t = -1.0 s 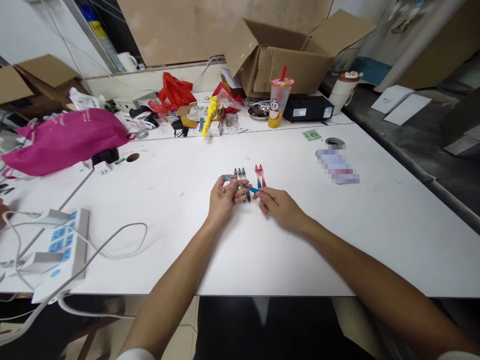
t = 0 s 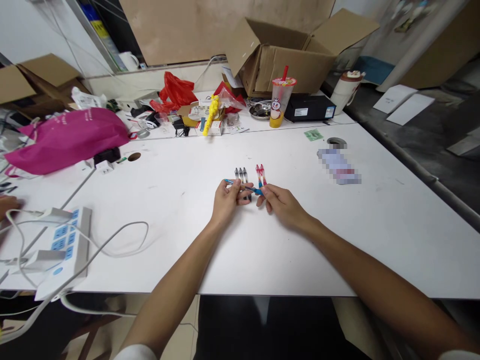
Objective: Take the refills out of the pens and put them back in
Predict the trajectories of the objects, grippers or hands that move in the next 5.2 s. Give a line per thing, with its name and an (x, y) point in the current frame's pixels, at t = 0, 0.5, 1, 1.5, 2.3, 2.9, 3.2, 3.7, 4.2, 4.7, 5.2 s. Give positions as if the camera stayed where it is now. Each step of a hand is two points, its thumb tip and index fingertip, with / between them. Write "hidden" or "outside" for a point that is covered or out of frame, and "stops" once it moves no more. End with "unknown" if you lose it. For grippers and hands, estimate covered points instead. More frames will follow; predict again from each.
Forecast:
left hand: (242, 178)/(240, 183) (240, 177)/(238, 184) (237, 176)/(242, 185) (219, 172)/(221, 180) (222, 172)/(224, 179) (221, 171)/(223, 177) (223, 171)/(224, 178) (231, 173)/(229, 180) (231, 173)/(230, 181) (231, 173)/(230, 180) (239, 176)/(238, 182)
right hand: (260, 191)/(258, 199) (261, 190)/(261, 187) (261, 192)/(259, 191) (271, 183)/(270, 182) (267, 185)/(268, 192) (271, 182)/(270, 191) (271, 183)/(270, 194) (272, 183)/(268, 190) (263, 192)/(260, 189) (265, 192)/(258, 187) (264, 196)/(255, 185)

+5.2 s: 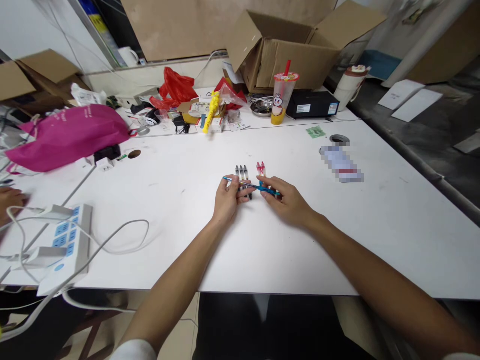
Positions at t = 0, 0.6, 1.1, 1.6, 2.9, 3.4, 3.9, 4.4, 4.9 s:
left hand: (239, 174)/(238, 180) (244, 177)/(241, 179) (243, 176)/(238, 178) (243, 178)/(238, 178) (237, 176)/(232, 168) (231, 178)/(232, 178) (232, 178)/(233, 178) (232, 178)/(233, 178) (232, 171)/(234, 174)
right hand: (264, 194)/(255, 183) (262, 191)/(262, 193) (261, 192)/(261, 193) (260, 192)/(260, 196) (255, 210)/(245, 202) (260, 197)/(253, 192) (256, 201)/(249, 189) (257, 192)/(249, 189) (265, 190)/(258, 188)

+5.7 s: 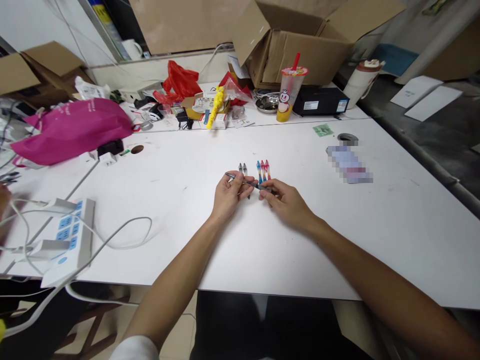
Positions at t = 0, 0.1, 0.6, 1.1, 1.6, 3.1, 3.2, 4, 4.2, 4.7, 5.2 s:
left hand: (244, 172)/(241, 177) (245, 172)/(241, 177) (247, 176)/(243, 174) (245, 174)/(242, 177) (234, 173)/(234, 177) (221, 169)/(218, 171) (221, 169)/(218, 171) (244, 174)/(239, 176) (238, 172)/(234, 175) (241, 173)/(237, 175) (249, 177)/(245, 178)
right hand: (263, 190)/(261, 196) (263, 190)/(259, 189) (264, 189)/(263, 181) (264, 188)/(260, 185) (269, 186)/(265, 181) (273, 180)/(273, 182) (274, 180)/(274, 182) (267, 187)/(267, 192) (277, 178)/(268, 184) (268, 189)/(264, 185) (267, 188)/(266, 190)

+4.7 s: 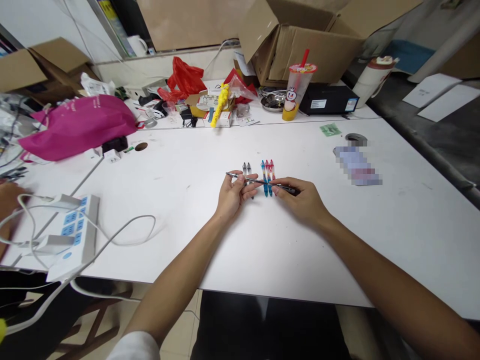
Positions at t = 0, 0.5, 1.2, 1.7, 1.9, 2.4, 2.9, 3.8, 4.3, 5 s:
left hand: (246, 173)/(242, 175) (255, 177)/(250, 178) (252, 174)/(246, 176) (253, 175)/(247, 176) (253, 176)/(247, 176) (254, 177)/(248, 177) (249, 174)/(241, 166) (244, 175)/(244, 172) stops
right hand: (274, 190)/(270, 185) (273, 188)/(272, 191) (272, 189)/(272, 196) (270, 190)/(270, 201) (268, 192)/(268, 199) (270, 190)/(265, 205) (281, 182)/(270, 189) (262, 199)/(255, 188) (261, 196)/(254, 190) (255, 197)/(249, 195)

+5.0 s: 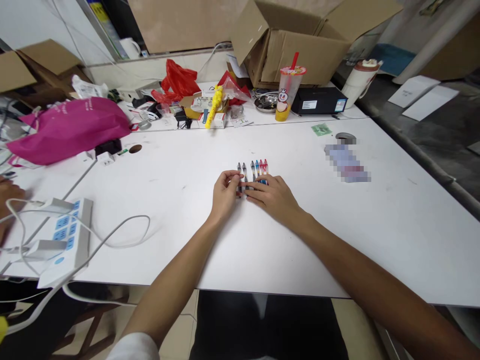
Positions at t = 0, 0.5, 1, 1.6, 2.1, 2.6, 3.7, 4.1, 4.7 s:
left hand: (238, 176)/(239, 175) (234, 169)/(238, 171) (246, 174)/(245, 179) (246, 174)/(243, 178) (245, 173)/(246, 179) (235, 170)/(238, 176) (240, 170)/(237, 176) (227, 167)/(227, 172) (242, 171)/(238, 176)
right hand: (249, 196)/(244, 194) (267, 185)/(258, 180) (259, 191)/(257, 202) (263, 188)/(263, 183) (266, 188)/(263, 187) (269, 187)/(266, 184) (269, 186)/(268, 185) (274, 181)/(272, 184) (269, 187)/(267, 187)

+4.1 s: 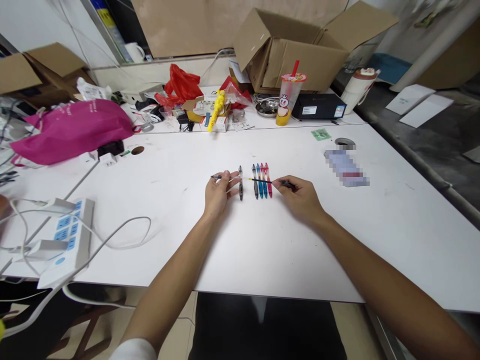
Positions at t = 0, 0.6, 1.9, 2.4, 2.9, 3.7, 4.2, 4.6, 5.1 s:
black pen: (253, 180) (254, 185) (255, 187) (251, 185) (251, 185) (248, 187) (247, 195) (244, 195) (251, 184)
left hand: (229, 170)/(228, 175) (244, 174)/(240, 179) (251, 178)/(246, 182) (249, 178)/(241, 180) (247, 176)/(242, 180) (248, 177)/(243, 180) (243, 176)/(237, 170) (243, 175)/(238, 168) (243, 188)/(247, 185)
right hand: (275, 184)/(273, 187) (270, 190)/(268, 190) (266, 193)/(263, 188) (267, 193)/(264, 190) (266, 192)/(266, 196) (262, 195)/(264, 208) (270, 188)/(262, 190) (256, 216)/(247, 198) (254, 202)/(246, 194)

